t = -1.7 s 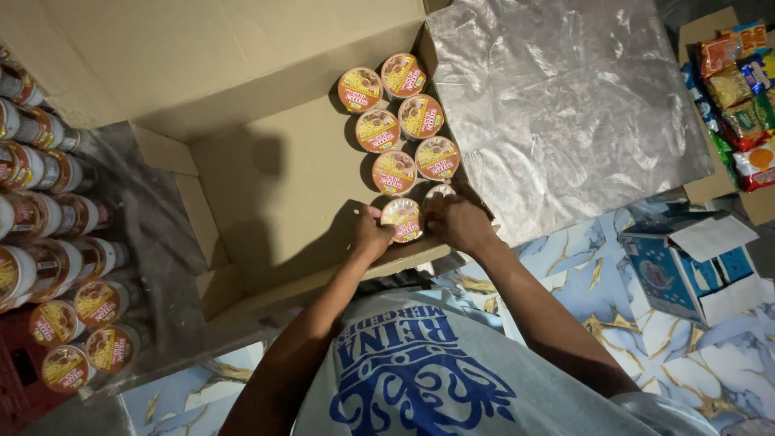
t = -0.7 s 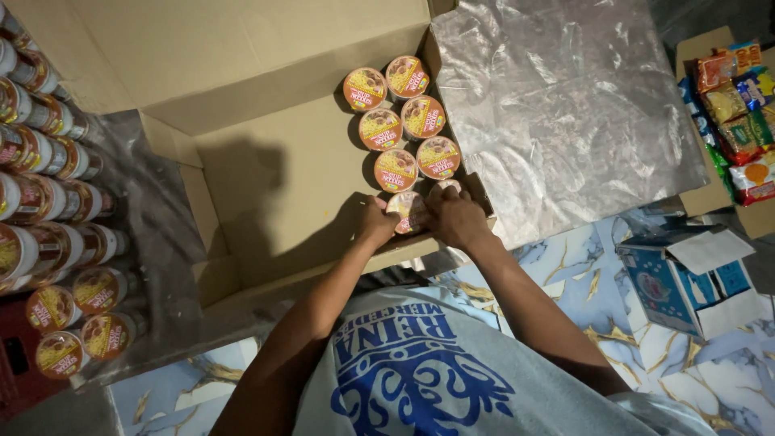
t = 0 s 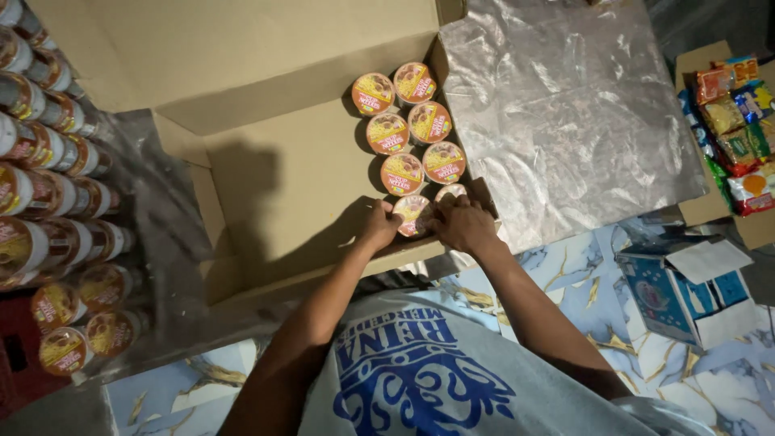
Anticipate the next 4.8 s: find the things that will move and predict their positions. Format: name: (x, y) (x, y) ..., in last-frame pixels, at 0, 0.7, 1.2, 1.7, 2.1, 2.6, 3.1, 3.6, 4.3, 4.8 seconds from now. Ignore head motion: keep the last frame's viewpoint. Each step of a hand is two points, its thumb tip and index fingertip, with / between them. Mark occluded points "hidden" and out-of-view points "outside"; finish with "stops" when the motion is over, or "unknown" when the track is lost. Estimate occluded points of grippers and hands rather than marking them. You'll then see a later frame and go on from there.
orange-lidded noodle cup: (412, 216) (383, 241) stops
orange-lidded noodle cup: (452, 199) (419, 229) stops
orange-lidded noodle cup: (63, 350) (63, 350) (63, 350) (63, 350) (93, 356) (86, 390) (42, 406) (19, 388) (205, 262) (309, 168)
orange-lidded noodle cup: (109, 333) (109, 333) (109, 333) (109, 333) (130, 339) (138, 343) (104, 363) (123, 342) (284, 247) (367, 175)
left hand: (400, 217)/(389, 210) (313, 255)/(305, 244) (234, 314)/(221, 306) (161, 355)/(120, 353) (164, 332)/(129, 339) (172, 362)/(142, 369) (163, 368)/(129, 372) (182, 341)/(142, 334) (292, 264)/(265, 245) (344, 205)/(325, 182)
right hand: (428, 225)/(439, 205) (362, 243)/(358, 226) (265, 304)/(249, 284) (226, 332)/(204, 315) (212, 329)/(177, 309) (212, 329)/(183, 320) (208, 344)/(175, 327) (246, 323)/(224, 295) (346, 264)/(340, 231) (389, 214)/(392, 183)

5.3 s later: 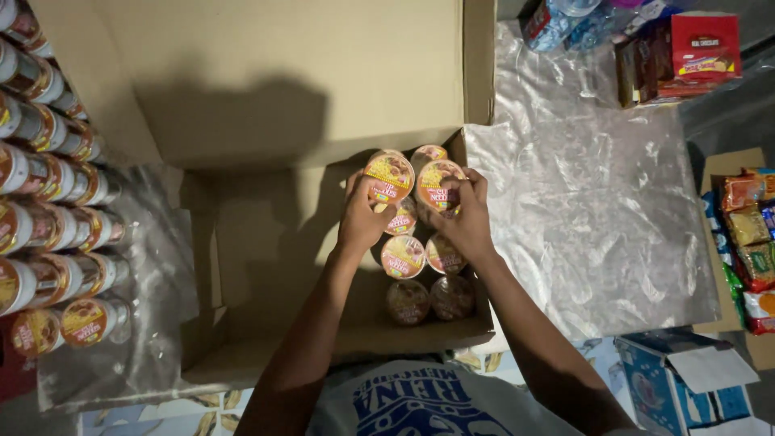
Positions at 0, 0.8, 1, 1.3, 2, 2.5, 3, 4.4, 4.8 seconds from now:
orange-lidded noodle cup: (389, 177) (392, 158) (394, 157) (395, 155) (411, 104) stops
orange-lidded noodle cup: (441, 185) (442, 157) (444, 153) (446, 149) (465, 95) stops
left hand: (396, 205)/(384, 184) (396, 188)/(383, 165) (394, 189)/(384, 166) (391, 194)/(383, 168) (364, 226)/(347, 203) (334, 222)/(315, 198) (273, 217)/(247, 194) unknown
right hand: (430, 213)/(445, 186) (432, 188)/(447, 165) (436, 182)/(447, 160) (437, 181)/(445, 159) (425, 217)/(438, 187) (398, 204)/(410, 178) (319, 196)/(323, 165) (189, 240)/(176, 200) (199, 248)/(188, 219)

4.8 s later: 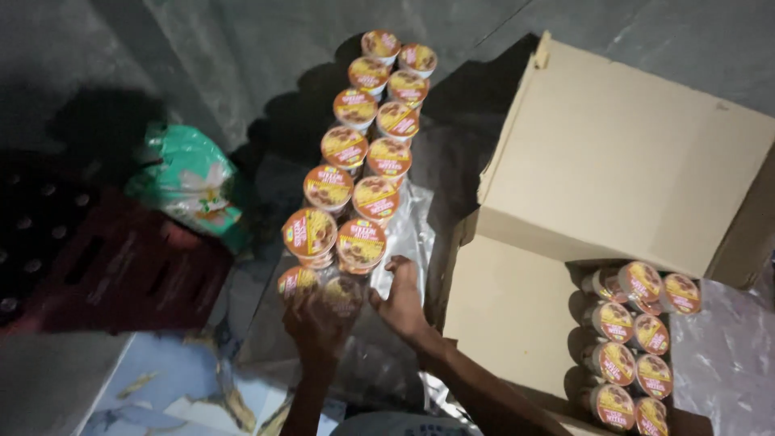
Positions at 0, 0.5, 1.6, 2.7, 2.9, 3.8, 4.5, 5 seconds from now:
orange-lidded noodle cup: (298, 286) (301, 280) (297, 280) (330, 311) (354, 318) (631, 410) (700, 380) (684, 335)
orange-lidded noodle cup: (343, 294) (343, 289) (340, 289) (379, 308) (402, 316) (651, 420) (717, 404) (708, 363)
left hand: (338, 313)/(310, 291) (316, 308)/(287, 282) (315, 299)/(288, 278) (336, 321)/(317, 295) (350, 331)/(330, 297) (518, 402)/(516, 349) (581, 389)/(586, 341) (590, 351)/(593, 309)
right hand: (374, 291)/(389, 265) (350, 340)/(344, 306) (350, 315)/(348, 299) (374, 335)/(382, 315) (387, 343)/(397, 324) (545, 418)/(570, 402) (604, 413)/(631, 398) (608, 375)/(632, 365)

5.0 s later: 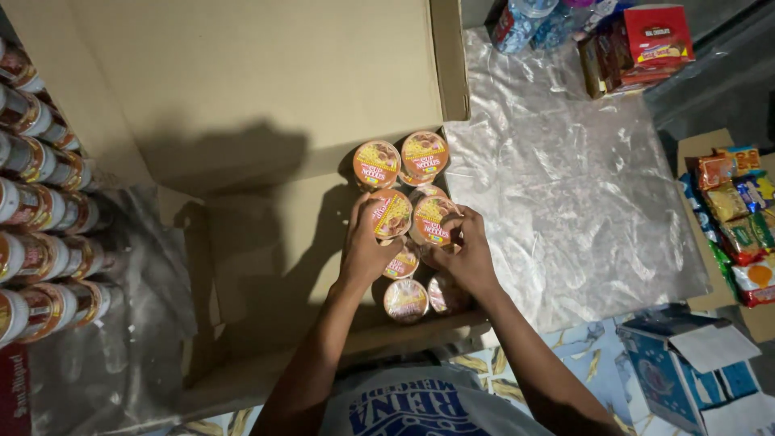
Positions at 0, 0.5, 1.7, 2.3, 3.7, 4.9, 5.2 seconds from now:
orange-lidded noodle cup: (436, 220) (439, 195) (423, 211) stops
orange-lidded noodle cup: outside outside outside outside outside (15, 338) (28, 347)
left hand: (399, 240)/(379, 200) (400, 232)/(381, 196) (381, 251)/(357, 219) (338, 295)/(309, 270) (139, 363)/(86, 361) (71, 340)/(27, 343) (87, 347)/(54, 346)
right hand: (431, 249)/(446, 227) (430, 227)/(444, 207) (436, 239)/(451, 215) (417, 264)/(431, 239) (188, 346)/(172, 315) (124, 328)/(116, 300) (136, 332)/(135, 307)

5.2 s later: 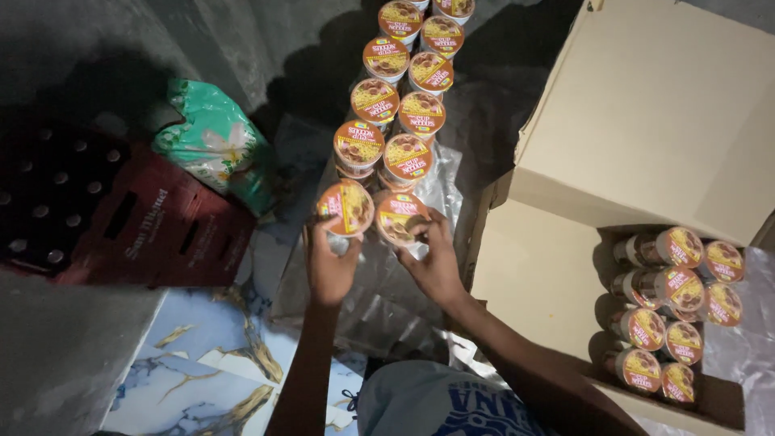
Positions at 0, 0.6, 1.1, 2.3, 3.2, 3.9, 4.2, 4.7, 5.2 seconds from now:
orange-lidded noodle cup: (344, 208) (429, 284) (537, 339) (675, 379) (661, 351) (667, 334) stops
orange-lidded noodle cup: (401, 219) (494, 303) (615, 378) (738, 412) (710, 357) (709, 350) (704, 348) (702, 350) (713, 346)
left hand: (360, 238)/(337, 220) (422, 313)/(407, 284) (503, 361)/(494, 326) (610, 393)/(612, 343) (593, 366)/(598, 321) (599, 347)/(604, 306) (596, 343)/(602, 303) (594, 342)/(600, 302) (575, 346)/(576, 305)
right hand: (398, 250)/(415, 232) (467, 327)/(485, 300) (540, 389)/(565, 364) (639, 415)/(666, 392) (627, 359)/(656, 346) (625, 357)/(658, 341) (625, 355)/(655, 340) (626, 357)/(656, 341) (629, 376)/(660, 357)

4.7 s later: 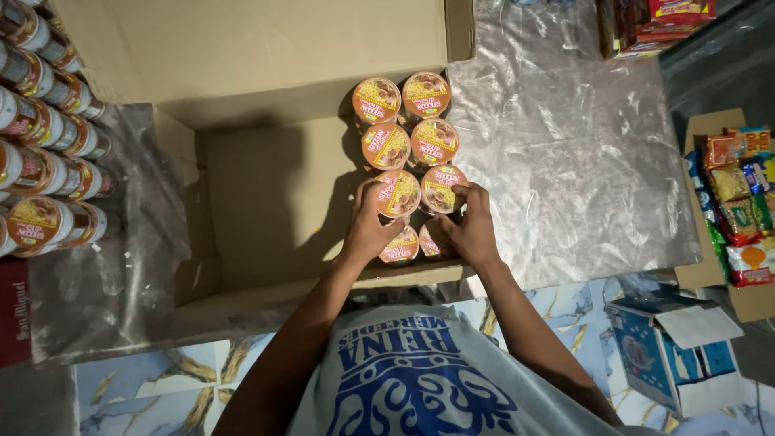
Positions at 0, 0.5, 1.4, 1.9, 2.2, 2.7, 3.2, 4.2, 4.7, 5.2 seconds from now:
orange-lidded noodle cup: (10, 243) (10, 243) (10, 243) (10, 243) (10, 243) (10, 243) (11, 249) (23, 282) (110, 263) (262, 250)
orange-lidded noodle cup: (35, 222) (35, 222) (35, 222) (35, 222) (35, 222) (35, 222) (61, 237) (65, 276) (164, 278) (316, 277)
left hand: (404, 220)/(384, 182) (383, 235)/(360, 198) (305, 270)/(278, 243) (222, 287)/(193, 270) (167, 289)/(132, 278) (125, 255)/(69, 247) (103, 247)/(66, 247) (138, 280)/(92, 276) (209, 270)/(167, 256) (316, 271)/(284, 242)
right hand: (440, 217)/(457, 188) (443, 235)/(458, 203) (340, 246)/(343, 220) (244, 264)/(239, 236) (188, 271)/(179, 243) (155, 255)/(134, 224) (151, 246)/(139, 221) (187, 283)/(178, 258) (261, 292)/(267, 261) (358, 297)/(374, 269)

